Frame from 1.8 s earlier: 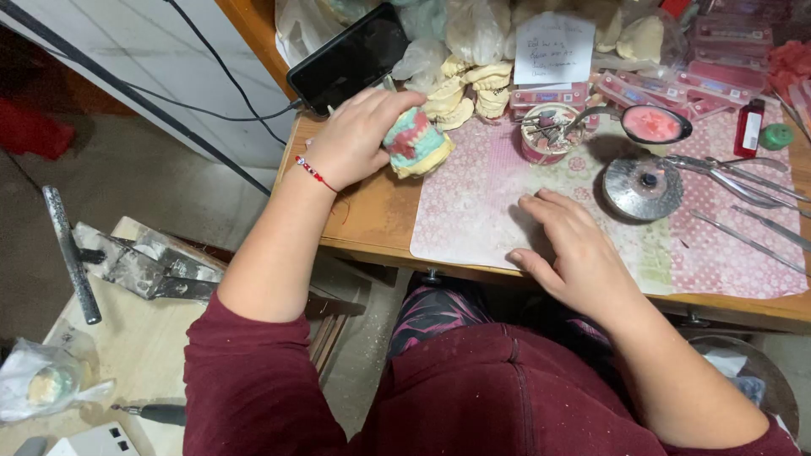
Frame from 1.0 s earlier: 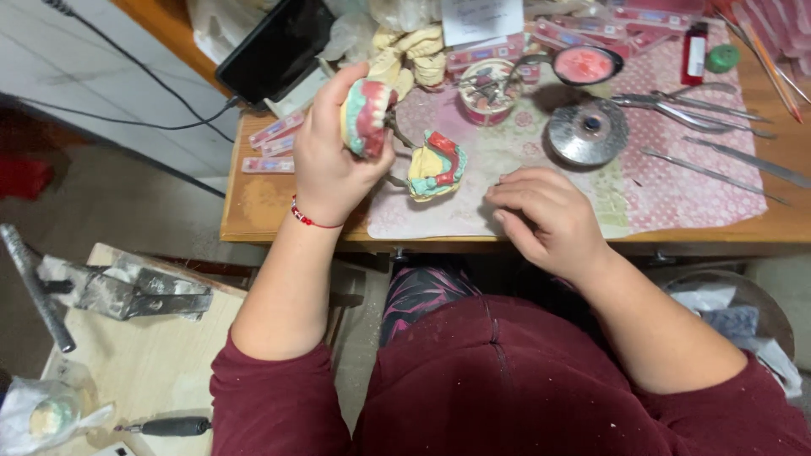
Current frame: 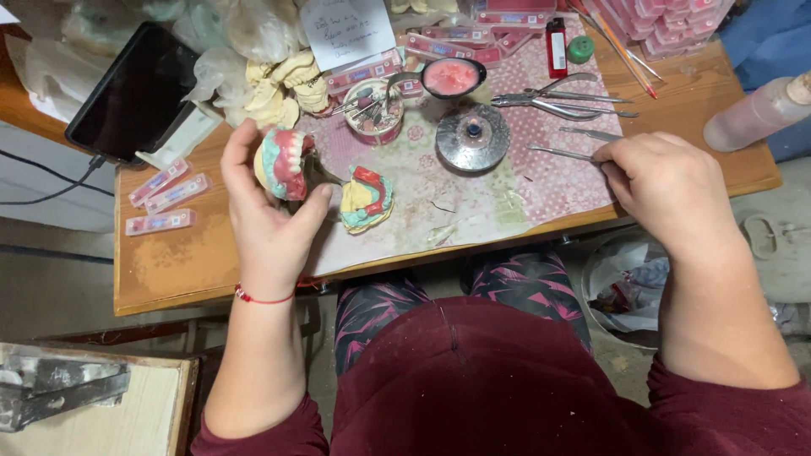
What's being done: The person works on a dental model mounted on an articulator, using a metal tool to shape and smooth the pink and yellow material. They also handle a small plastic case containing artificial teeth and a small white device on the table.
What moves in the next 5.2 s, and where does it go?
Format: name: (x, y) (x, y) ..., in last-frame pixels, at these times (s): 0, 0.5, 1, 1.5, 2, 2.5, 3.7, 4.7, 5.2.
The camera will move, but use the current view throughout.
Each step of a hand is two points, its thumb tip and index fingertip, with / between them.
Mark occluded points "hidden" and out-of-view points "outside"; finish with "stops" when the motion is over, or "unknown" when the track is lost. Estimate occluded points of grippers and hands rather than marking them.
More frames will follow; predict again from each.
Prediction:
slim metal wax spatula: hidden hidden (606, 93) (530, 162) (525, 164) (515, 172) (462, 237) (412, 255) (407, 261)
left hand: (325, 188)/(250, 126) (348, 260)/(339, 247) (373, 236)/(358, 202) (372, 226)/(366, 208) (373, 225)/(365, 208) (373, 225)/(365, 208) (377, 225)/(369, 208) stops
right hand: (611, 167)/(602, 155) (606, 103)/(598, 96) (606, 133)/(586, 86) (531, 163)/(523, 159) (528, 162)/(515, 154) (517, 168)/(502, 167) (439, 243)/(441, 220) (400, 257)/(413, 264) (393, 256)/(404, 265)

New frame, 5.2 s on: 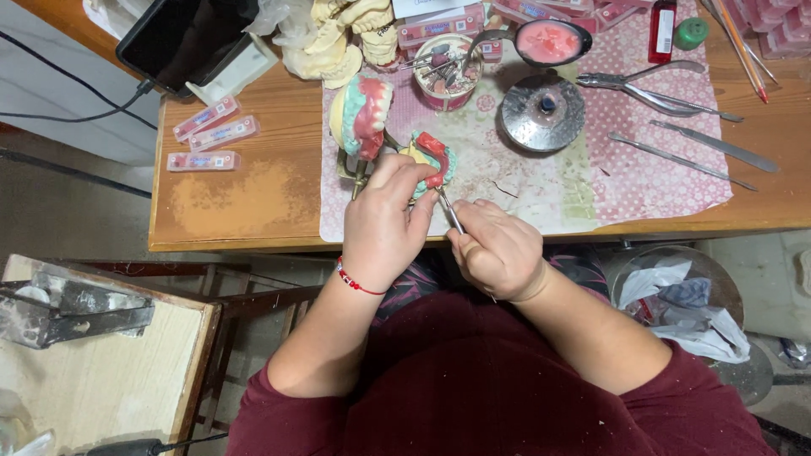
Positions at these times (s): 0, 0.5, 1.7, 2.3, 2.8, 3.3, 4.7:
articulator with dental models: (390, 139) (391, 139) (393, 139) (388, 144) (393, 147) (391, 149) (381, 160)
slim metal wax spatula: (464, 238) (474, 237) (516, 190) (710, 188) outside (682, 144) (647, 153)
translucent bottle with nozzle: outside outside outside outside outside outside (638, 206)
small piece of red wax: hidden (435, 180) (467, 159) (640, 157) hidden hidden hidden
left hand: (433, 192)/(437, 176) (433, 193)/(436, 175) (433, 199)/(427, 178) (434, 197)/(432, 175) (439, 202)/(424, 164) (398, 230)/(390, 209) (393, 171)/(350, 132)
right hand: (450, 230)/(459, 241) (454, 220)/(472, 240) (466, 161)/(500, 193) (648, 161)/(679, 203) outside (693, 153)/(691, 135) (563, 213)/(634, 173)

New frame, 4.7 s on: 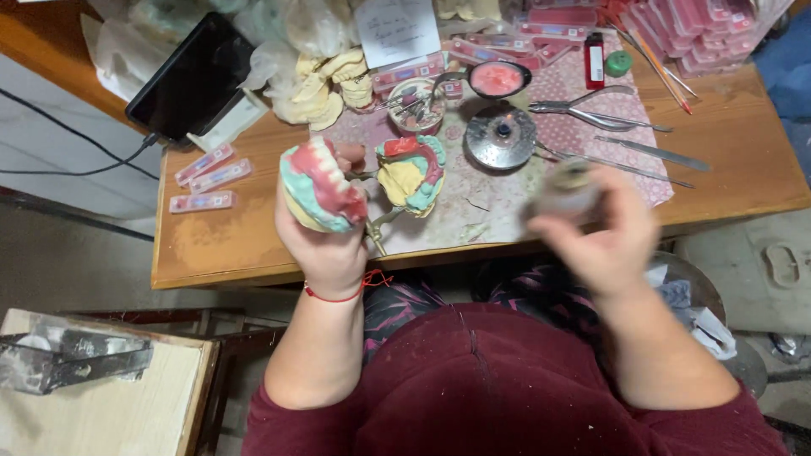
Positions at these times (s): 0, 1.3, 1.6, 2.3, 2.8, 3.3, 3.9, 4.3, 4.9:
articulator with dental models: (361, 184) (369, 198) (366, 207) (365, 210) (363, 208) (361, 210) (366, 209) stops
flat metal knife: (653, 151) (653, 151) (653, 151) (639, 153) (532, 206) (438, 209) (437, 203) (431, 201) (430, 201)
translucent bottle with nozzle: (566, 199) (629, 170) (799, 139) hidden hidden hidden (738, 151) stops
left hand: (372, 193)/(333, 162) (369, 203)/(338, 164) (366, 213)/(337, 180) (367, 248)/(324, 151) (350, 230)/(363, 160) (346, 174)/(370, 136) (413, 192)/(425, 182) stops
right hand: (525, 220)/(579, 181) (597, 184)/(648, 167) (767, 144)/outside (661, 167)/(649, 148) (538, 215)/(529, 197) (450, 223)/(447, 219) stops

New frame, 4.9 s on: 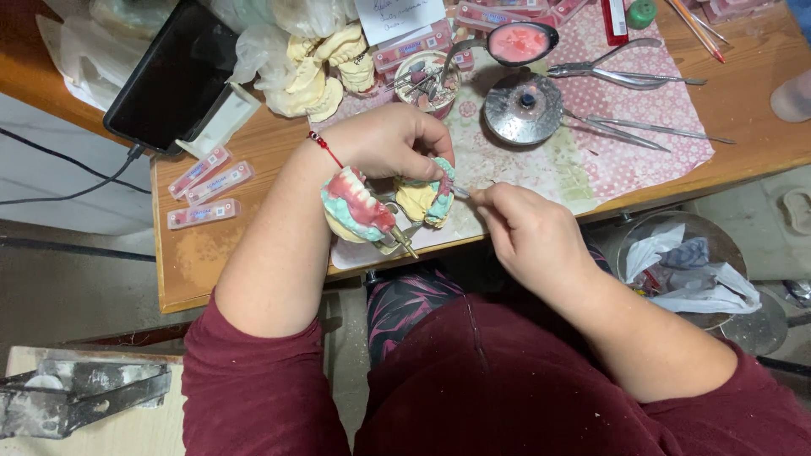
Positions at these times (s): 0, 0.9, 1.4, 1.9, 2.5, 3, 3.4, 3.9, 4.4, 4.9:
articulator with dental models: (388, 203) (385, 203) (384, 204) (385, 204) (382, 205) (382, 207) (377, 208) (387, 204) (355, 168) (352, 162)
flat metal knife: (464, 193) (463, 190) (483, 182) (452, 174) (438, 208) (739, 202) (705, 149) (665, 84) (687, 101) (687, 101)
left hand: (435, 179)/(444, 168) (431, 180)/(442, 170) (431, 179)/(440, 171) (428, 175)/(440, 172) (431, 177)/(439, 170) (433, 180)/(439, 174) (436, 190)/(448, 179) (255, 183)/(282, 126) (350, 149)/(334, 124) (331, 142)/(324, 108)
right hand: (479, 205)/(477, 205) (476, 207)/(478, 203) (478, 201)/(487, 175) (449, 187)/(443, 172) (449, 188)/(455, 188) (701, 200)/(707, 197) (736, 219)/(775, 204) (675, 97)/(683, 91) (485, 200)/(478, 200) (475, 205)/(471, 199)

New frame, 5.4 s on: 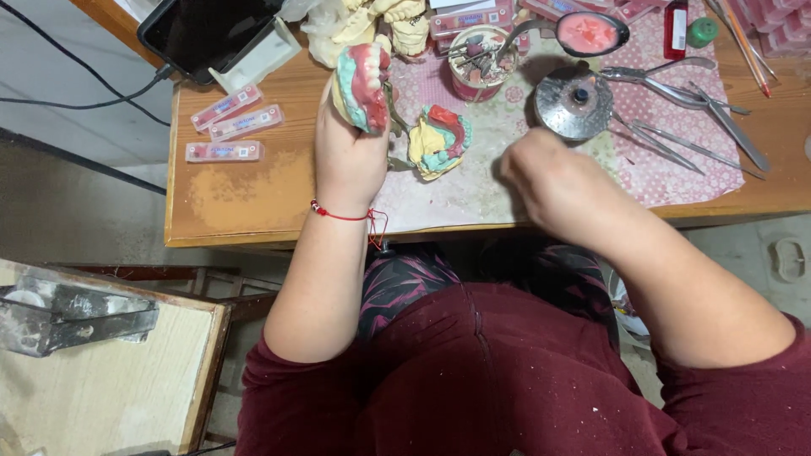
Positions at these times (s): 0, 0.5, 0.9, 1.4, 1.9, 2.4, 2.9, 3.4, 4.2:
left hand: (384, 94)/(381, 54) (379, 98)/(381, 52) (380, 94)/(376, 49) (380, 93)/(380, 50) (375, 97)/(371, 48) (396, 110)/(381, 71) (409, 191)/(318, 105) (432, 207)/(348, 99) (394, 102)/(387, 63)
right hand: (510, 176)/(509, 171) (505, 193)/(499, 193) (521, 164)/(516, 157) (527, 169)/(518, 174) (436, 208)/(439, 204) (469, 234)/(497, 236) (741, 319)/(748, 284) (586, 215)/(584, 180) (518, 240)/(517, 172)

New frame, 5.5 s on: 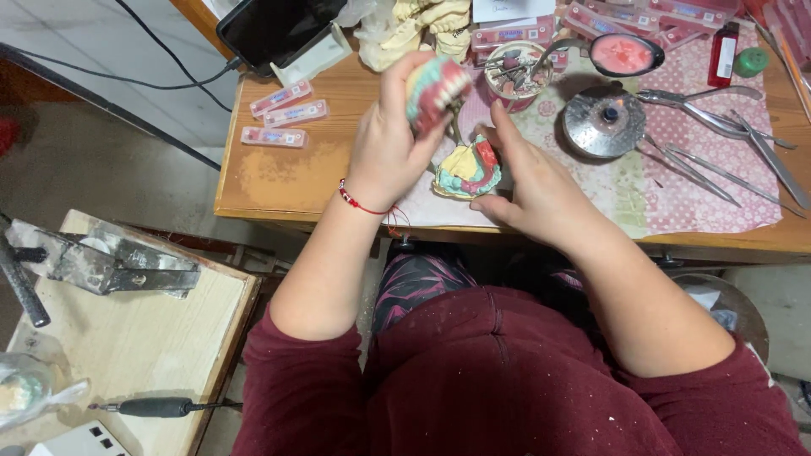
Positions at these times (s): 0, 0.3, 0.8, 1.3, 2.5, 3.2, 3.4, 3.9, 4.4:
articulator with dental models: (454, 133) (466, 156) (468, 154) (462, 132) stops
small plastic case of artificial teeth: (274, 137) (274, 137) (274, 137) (272, 139) (305, 172) (304, 166) (309, 167) (311, 146) (323, 142)
left hand: (450, 116)/(424, 59) (464, 125)/(488, 113) (464, 156)/(491, 131) (267, 167)/(253, 131) (286, 187)/(266, 171) (291, 189)/(278, 146) (293, 185)/(285, 155) (305, 168)/(285, 138) (308, 149)/(304, 154)
right hand: (476, 208)/(495, 103) (476, 207)/(503, 103) (477, 203)/(511, 100) (438, 243)/(461, 231) (319, 178)/(310, 160) (321, 155)/(316, 140) (321, 154)/(327, 156) (334, 161)/(318, 145) (337, 167)/(320, 146)

